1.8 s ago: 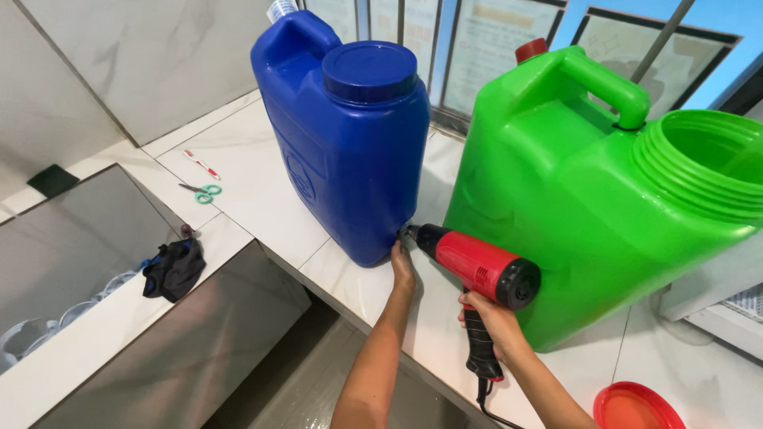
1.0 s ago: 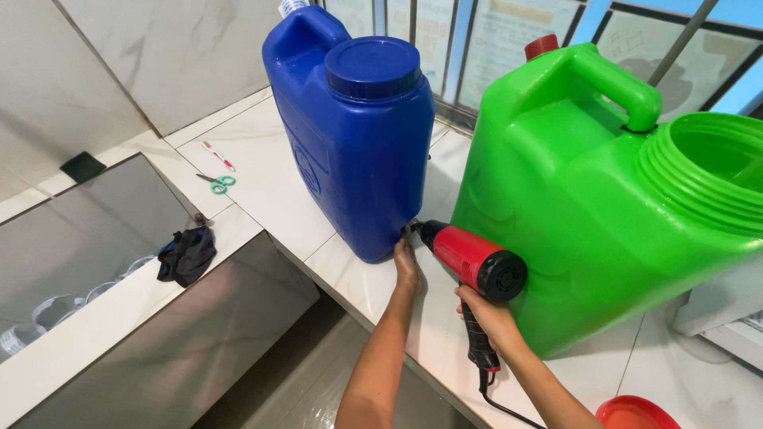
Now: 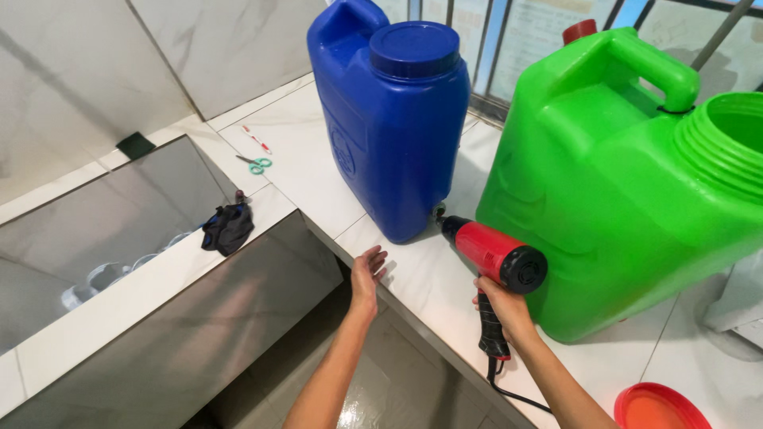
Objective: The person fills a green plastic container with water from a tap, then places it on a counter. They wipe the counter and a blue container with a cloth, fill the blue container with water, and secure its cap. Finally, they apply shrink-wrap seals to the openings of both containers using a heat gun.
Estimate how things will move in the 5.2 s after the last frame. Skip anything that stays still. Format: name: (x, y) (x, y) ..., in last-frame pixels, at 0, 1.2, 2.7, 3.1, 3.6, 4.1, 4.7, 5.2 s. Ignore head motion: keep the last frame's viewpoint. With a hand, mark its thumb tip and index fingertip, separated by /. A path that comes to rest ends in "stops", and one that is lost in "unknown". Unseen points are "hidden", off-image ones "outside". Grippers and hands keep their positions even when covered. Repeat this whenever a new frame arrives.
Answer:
red and black heat gun: (489, 251) (556, 214) outside outside (740, 305) outside outside outside
left hand: (364, 256)/(381, 248) (287, 57)/(311, 50) (312, 6)/(331, 7) (245, 23)/(265, 18) (243, 77)/(257, 53) (476, 231)/(473, 210) (499, 295)/(495, 279) (513, 308)/(511, 296)
right hand: (476, 282)/(478, 281) (516, 282)/(519, 254) outside outside/(311, 6) (621, 253)/(631, 252) outside outside outside

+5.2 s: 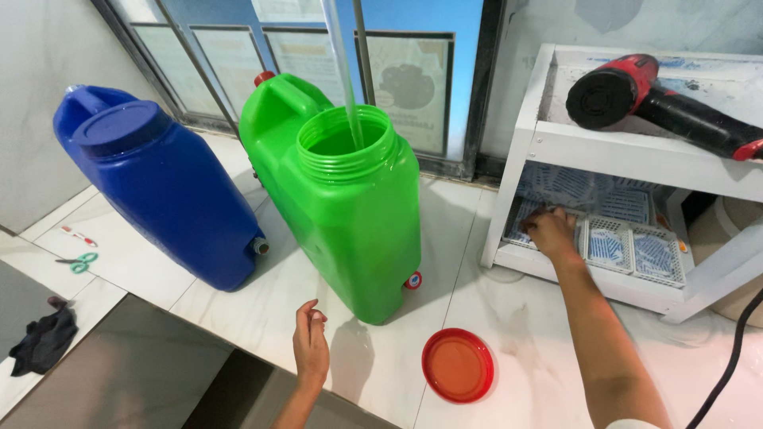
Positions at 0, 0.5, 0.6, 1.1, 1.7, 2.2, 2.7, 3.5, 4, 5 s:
blue plastic water container: (167, 191) (167, 191) (167, 191) (167, 191) (167, 191) (167, 191) (167, 191) (167, 191) (167, 191) (149, 200)
large printed shrink-wrap band: hidden (532, 226) (534, 224) (604, 205) (263, 302) (86, 136) (105, 118) (119, 127) (133, 126) (90, 136)
left hand: (316, 315)/(319, 304) (337, 307)/(340, 296) (347, 309)/(350, 297) (398, 311)/(409, 307) (238, 273)/(260, 268) (34, 130)/(52, 121) (80, 107)/(77, 92) (86, 115)/(86, 98) (98, 103)/(101, 92) (7, 111)/(55, 96)
right hand: (528, 231)/(524, 226) (539, 217)/(538, 215) (544, 214)/(542, 212) (594, 214)/(597, 195) (302, 300)/(279, 290) (164, 127)/(147, 104) (163, 100)/(158, 93) (174, 100)/(180, 91) (152, 76)/(168, 82) (162, 92)/(174, 105)

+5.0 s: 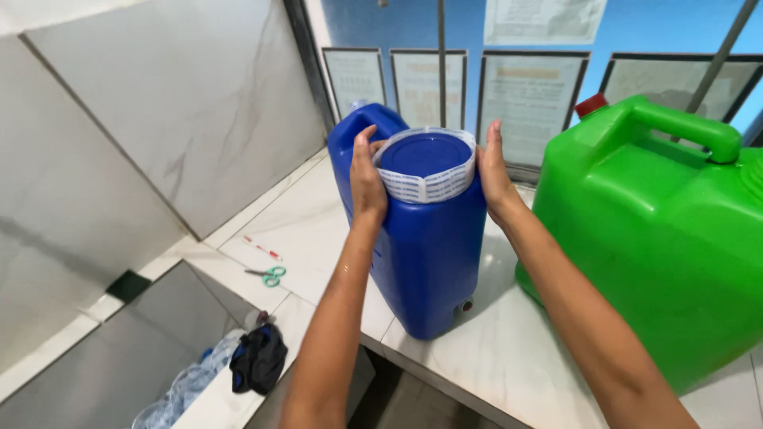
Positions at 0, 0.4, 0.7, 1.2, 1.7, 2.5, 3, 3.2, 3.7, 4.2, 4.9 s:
red and black heat gun: hidden hidden hidden hidden hidden outside outside outside outside (665, 274) (660, 259)
blue plastic water container: (420, 232) (412, 245) (414, 241) (406, 241) stops
large printed shrink-wrap band: (426, 168) (416, 181) (417, 176) (414, 177) (429, 185) (429, 185) (429, 185) (429, 185) (429, 185) (425, 179) (410, 176)
left hand: (359, 140)/(376, 127) (345, 145)/(364, 147) (345, 145)/(360, 148) (360, 175)/(345, 160) (435, 211)/(390, 176) (572, 269)/(544, 246) (562, 249)/(541, 225) (465, 196)/(462, 168) (436, 127)/(438, 120) (455, 146)/(459, 137) (334, 124)/(332, 111)
right hand: (499, 127)/(461, 139) (474, 115)/(425, 143) (477, 111)/(432, 131) (441, 186)/(467, 143) (469, 226)/(480, 188) outside outside outside (714, 414)/(680, 381) (610, 310)/(589, 299) (612, 301)/(591, 288)

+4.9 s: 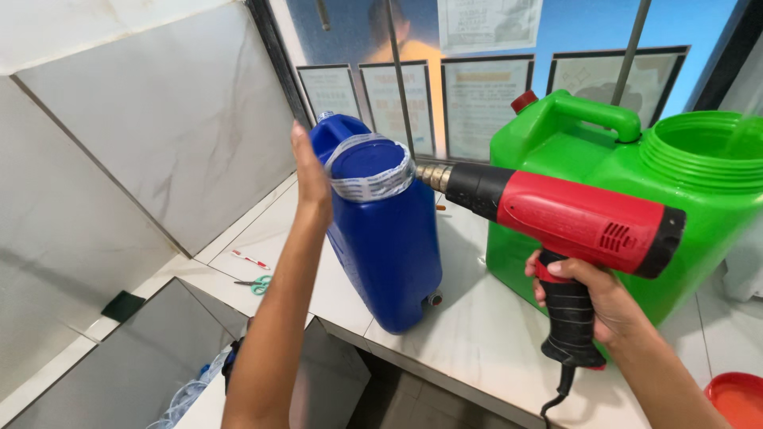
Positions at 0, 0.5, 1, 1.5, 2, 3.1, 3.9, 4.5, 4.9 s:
red and black heat gun: (572, 222) (271, 302) outside outside (311, 109) (104, 364) outside (175, 48) (397, 161)
left hand: (295, 125)/(297, 114) (281, 166)/(295, 149) (307, 160)/(316, 144) (302, 145)/(319, 132) (334, 131)/(351, 134) (272, 170)/(312, 152) (296, 172)/(322, 153) (329, 143)/(350, 133) (322, 131)/(345, 136)
right hand: (556, 268)/(539, 260) (513, 326)/(509, 298) (456, 290)/(464, 279) (455, 200)/(461, 199) (544, 185)/(541, 188) (420, 364)/(435, 346) (394, 164)/(415, 149) (509, 95)/(518, 111) (553, 230)/(544, 231)

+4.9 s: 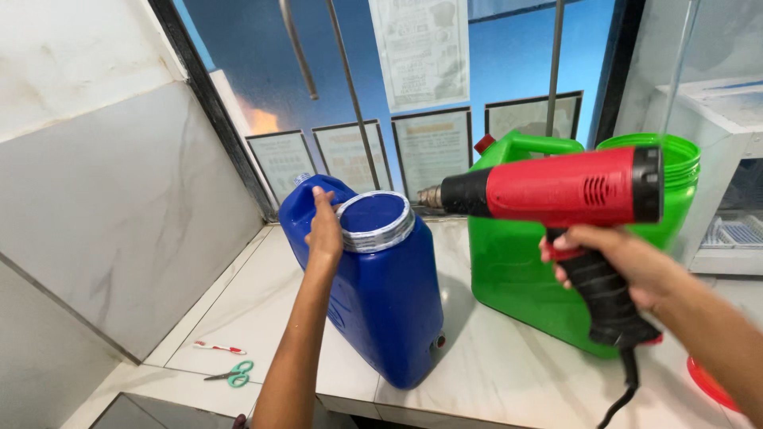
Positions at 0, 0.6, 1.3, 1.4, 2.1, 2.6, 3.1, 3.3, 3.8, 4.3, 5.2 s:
red and black heat gun: (560, 191) (584, 318) outside outside stops
small printed shrink-wrap sleeve: hidden hidden hidden hidden hidden (730, 249) (681, 320) (659, 356) (672, 366) (660, 321) (615, 321)
left hand: (317, 191)/(332, 193) (281, 310)/(284, 281) (491, 293)/(477, 272) (501, 287)/(484, 271) (614, 345)/(610, 336) (697, 334)/(694, 327) (669, 320)/(662, 310) (647, 351)/(641, 338) (658, 358)/(649, 362) (674, 345)/(668, 336) (632, 332)/(624, 321)
right hand: (562, 243)/(550, 246) (564, 363)/(549, 360) outside outside (762, 238)/(751, 231) (728, 259)/(722, 257) (696, 332)/(683, 323) (614, 270)/(596, 261) (574, 251)/(567, 241) (614, 270)/(601, 263) (573, 261)/(565, 244)

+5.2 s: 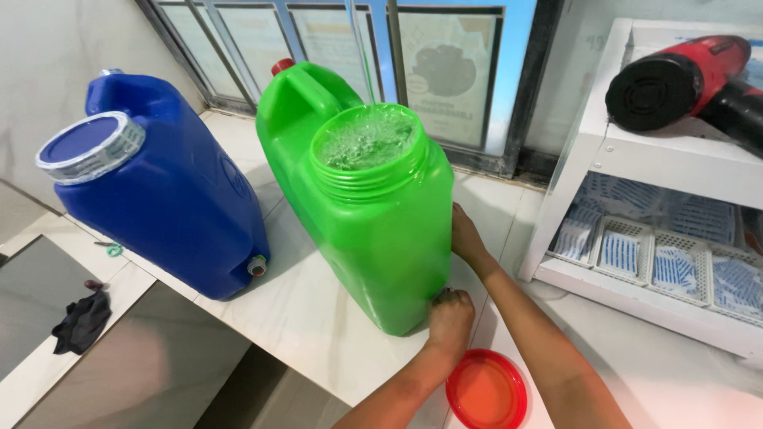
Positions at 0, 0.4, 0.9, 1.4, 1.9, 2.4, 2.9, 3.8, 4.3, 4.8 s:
red and black heat gun: (685, 83) (685, 83) (685, 83) (685, 83) (685, 83) (685, 83) (685, 83) (708, 53) (709, 94) (332, 38)
small printed shrink-wrap cap seal: hidden hidden hidden hidden (683, 268) (590, 272) (548, 264) (254, 75) (330, 51) (360, 65)
left hand: (457, 310)/(456, 298) (464, 321)/(463, 305) (434, 349)/(438, 343) (462, 334)/(467, 323) (512, 309)/(516, 299) (576, 285)/(575, 279) (532, 269)/(532, 271) (245, 66)/(243, 68) (323, 43)/(329, 45) (347, 58)/(346, 46)
right hand: (432, 224)/(433, 203) (435, 215)/(439, 210) (425, 203)/(426, 194) (478, 267)/(477, 264) (659, 279)/(663, 267) (606, 293)/(608, 268) (561, 274)/(557, 266) (708, 109)/(752, 89) (633, 199)/(678, 189) (329, 150)/(369, 149)

